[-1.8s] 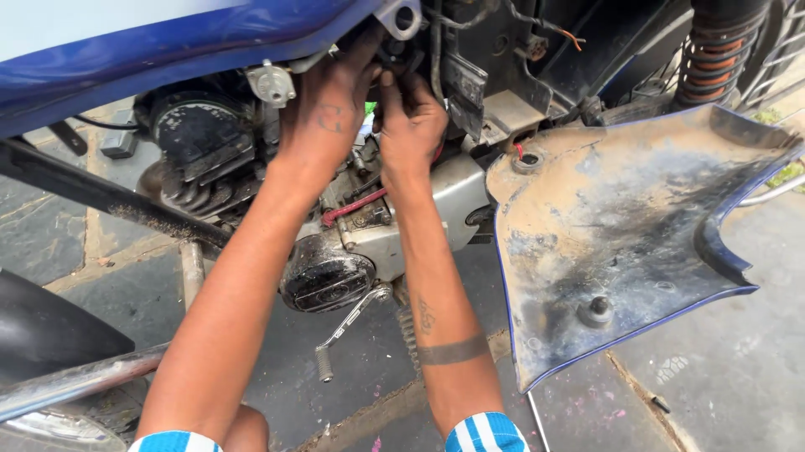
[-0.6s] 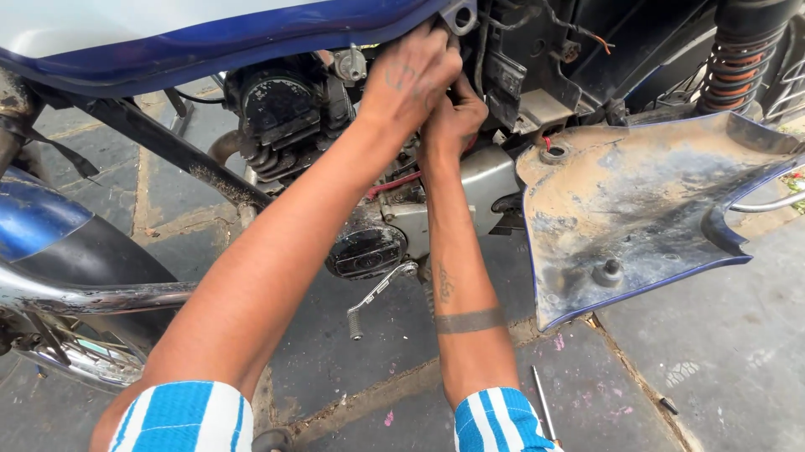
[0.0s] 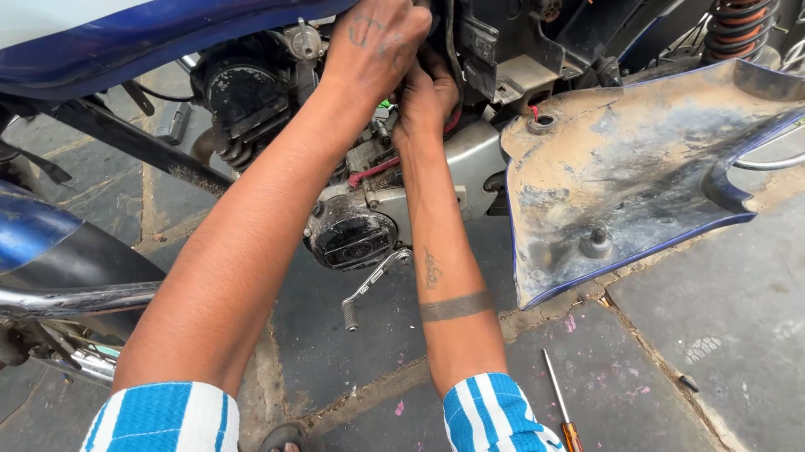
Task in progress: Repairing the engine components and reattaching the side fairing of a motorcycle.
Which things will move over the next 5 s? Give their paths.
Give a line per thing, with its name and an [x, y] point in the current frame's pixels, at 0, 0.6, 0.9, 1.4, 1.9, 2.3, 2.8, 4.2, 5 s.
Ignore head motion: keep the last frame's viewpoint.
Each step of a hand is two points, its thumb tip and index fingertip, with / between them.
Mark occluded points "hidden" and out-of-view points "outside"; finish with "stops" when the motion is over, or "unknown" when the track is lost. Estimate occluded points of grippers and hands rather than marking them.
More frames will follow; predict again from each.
thin black cable with metal fitting: hidden [389, 44] [402, 52] hidden hidden hidden hidden [411, 53] [411, 53]
left hand: [401, 23]/[404, 24] [363, 98]/[376, 54] [353, 74]/[350, 25] [329, 86]/[331, 57] [323, 90]/[321, 53] [324, 95]/[310, 56] [328, 97]/[320, 54] [332, 98]/[333, 62] [341, 73]/[336, 21]
right hand: [406, 48]/[409, 39] [408, 52]/[414, 38] [387, 65]/[395, 60] [390, 40]/outside outside outside [394, 41]/outside [376, 51]/outside [381, 28]/outside

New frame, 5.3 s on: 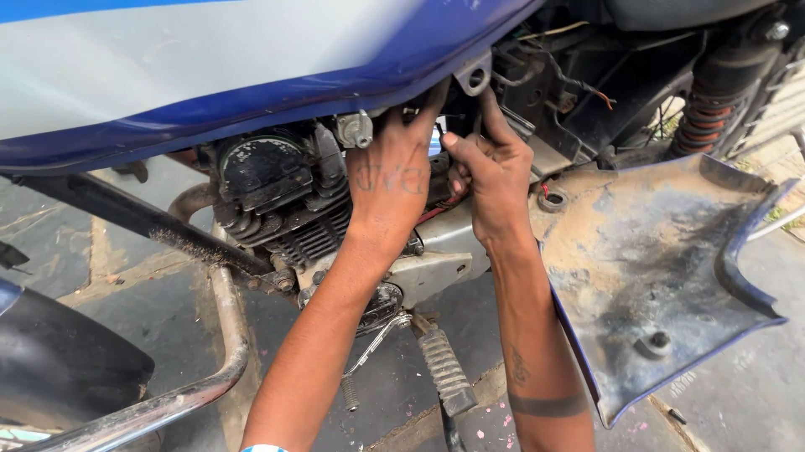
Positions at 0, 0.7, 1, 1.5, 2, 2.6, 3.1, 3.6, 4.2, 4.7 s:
left hand: [406, 135]/[436, 74] [412, 144]/[439, 80] [432, 146]/[452, 81] [429, 142]/[454, 87] [459, 129]/[497, 85] [407, 109]/[457, 92] [446, 100]/[455, 87] [439, 92]/[434, 96] [429, 99]/[424, 101] [341, 141]/[337, 142]
right hand: [446, 140]/[471, 83] [439, 139]/[477, 82] [451, 151]/[482, 94] [438, 152]/[457, 106] [444, 145]/[462, 116] [421, 154]/[450, 109] [438, 104]/[447, 96] [456, 130]/[457, 113] [435, 110]/[448, 95] [435, 112]/[427, 113]

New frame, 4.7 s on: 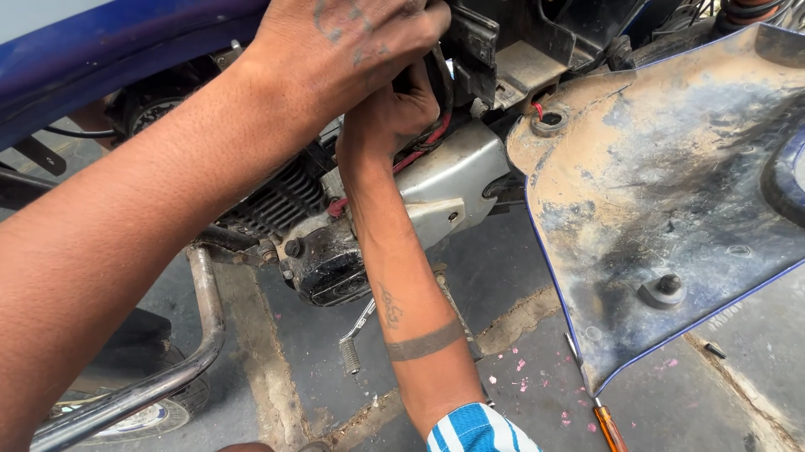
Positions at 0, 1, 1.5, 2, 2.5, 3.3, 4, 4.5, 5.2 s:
thin black cable with metal fitting: hidden hidden hidden hidden hidden hidden [343, 47] [338, 66] [343, 80]
left hand: [286, 101]/[281, 103] [384, 24]/[374, 24] [383, 24]/[374, 29] [409, 60]/[405, 53] [391, 27]/outside [434, 28]/[459, 17] [358, 135]/[349, 98] [312, 99]/[297, 50] [313, 110]/[298, 59]
right hand: [381, 44]/[373, 46] [368, 52]/[364, 56] [377, 59]/[366, 57] [360, 41]/[349, 6] [395, 48]/[378, 4] [365, 98]/[360, 91] [376, 44]/[376, 32] [361, 61]/[363, 63] [336, 128]/[353, 134]

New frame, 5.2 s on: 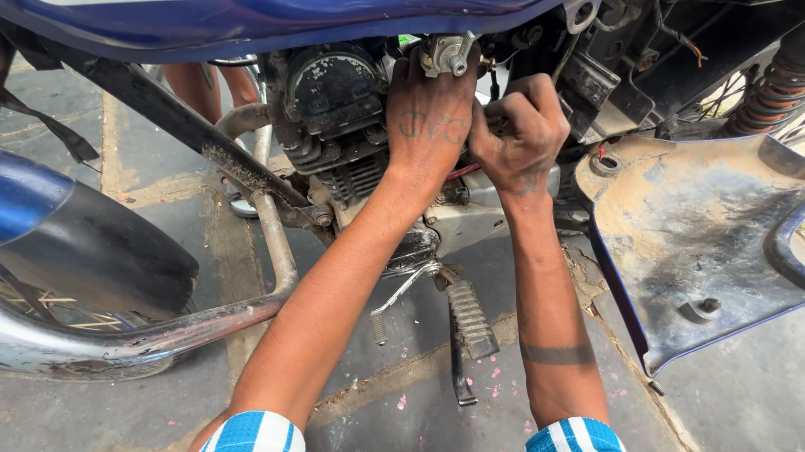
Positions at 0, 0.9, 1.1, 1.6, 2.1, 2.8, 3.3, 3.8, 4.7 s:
thin black cable with metal fitting: [492, 68] [484, 54] [486, 61] [495, 56] hidden hidden [492, 59] [493, 51] hidden
left hand: [453, 84]/[466, 40] [459, 72]/[461, 40] [456, 76]/[457, 50] [463, 79]/[458, 62] [472, 72]/[463, 57] [481, 73]/[476, 37] [465, 74]/[473, 37] [468, 67]/[478, 34] [467, 75]/[478, 44]
right hand: [478, 101]/[494, 109] [494, 56]/[507, 57] [485, 73]/[539, 37] [488, 64]/[528, 31] [498, 72]/[516, 43] [488, 69]/[531, 30] [509, 59]/[537, 33] [506, 48]/[536, 19] [503, 45]/[525, 22]

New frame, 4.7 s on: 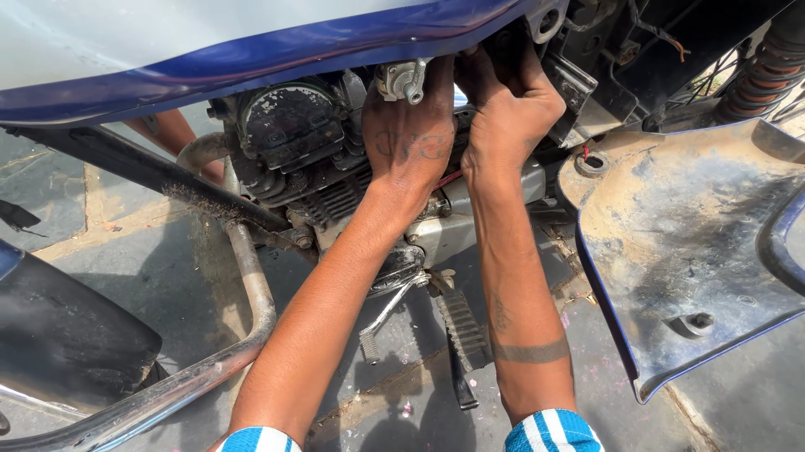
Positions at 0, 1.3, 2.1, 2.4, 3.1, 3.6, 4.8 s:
left hand: [434, 82]/[441, 49] [431, 80]/[434, 44] [435, 89]/[434, 45] [436, 90]/[438, 41] [432, 82]/[432, 47] [440, 90]/[436, 41] [403, 113]/[398, 52]
right hand: [468, 50]/[489, 22] [465, 71]/[480, 66] [454, 97]/[476, 117] [453, 99]/[470, 107] [473, 70]/[480, 67] [460, 87]/[473, 99] [444, 98]/[444, 78]

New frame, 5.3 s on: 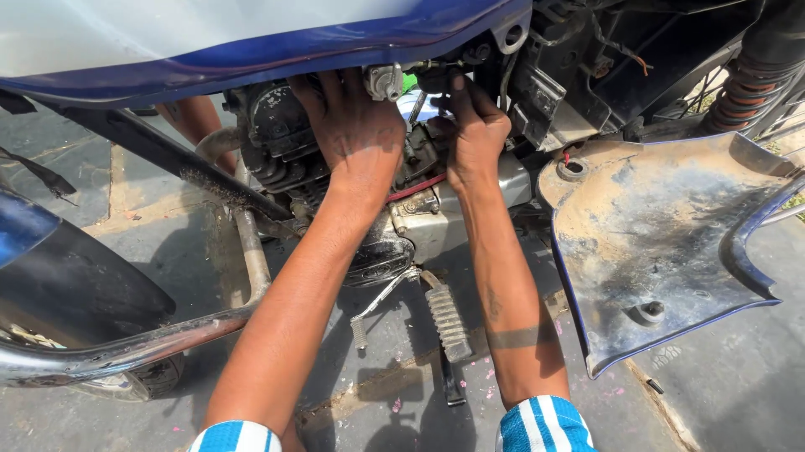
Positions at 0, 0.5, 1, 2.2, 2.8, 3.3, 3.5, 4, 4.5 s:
thin black cable with metal fitting: [430, 68] [432, 67] [431, 61] [443, 62] [441, 92] [438, 91] [444, 92] hidden hidden
left hand: [382, 98]/[365, 45] [385, 85]/[375, 42] [399, 81]/[394, 48] [424, 92]/[421, 48] [416, 83]/[425, 47] [417, 87]/[421, 51] [416, 76]/[407, 54] [419, 84]/[421, 56] [425, 91]/[424, 59]
right hand: [453, 81]/[444, 85] [459, 70]/[452, 66] [456, 70]/[449, 64] [470, 60]/[463, 53] [461, 83]/[443, 68] [472, 78]/[442, 65] [478, 81]/[451, 70] [446, 84]/[433, 70] [450, 76]/[428, 72]

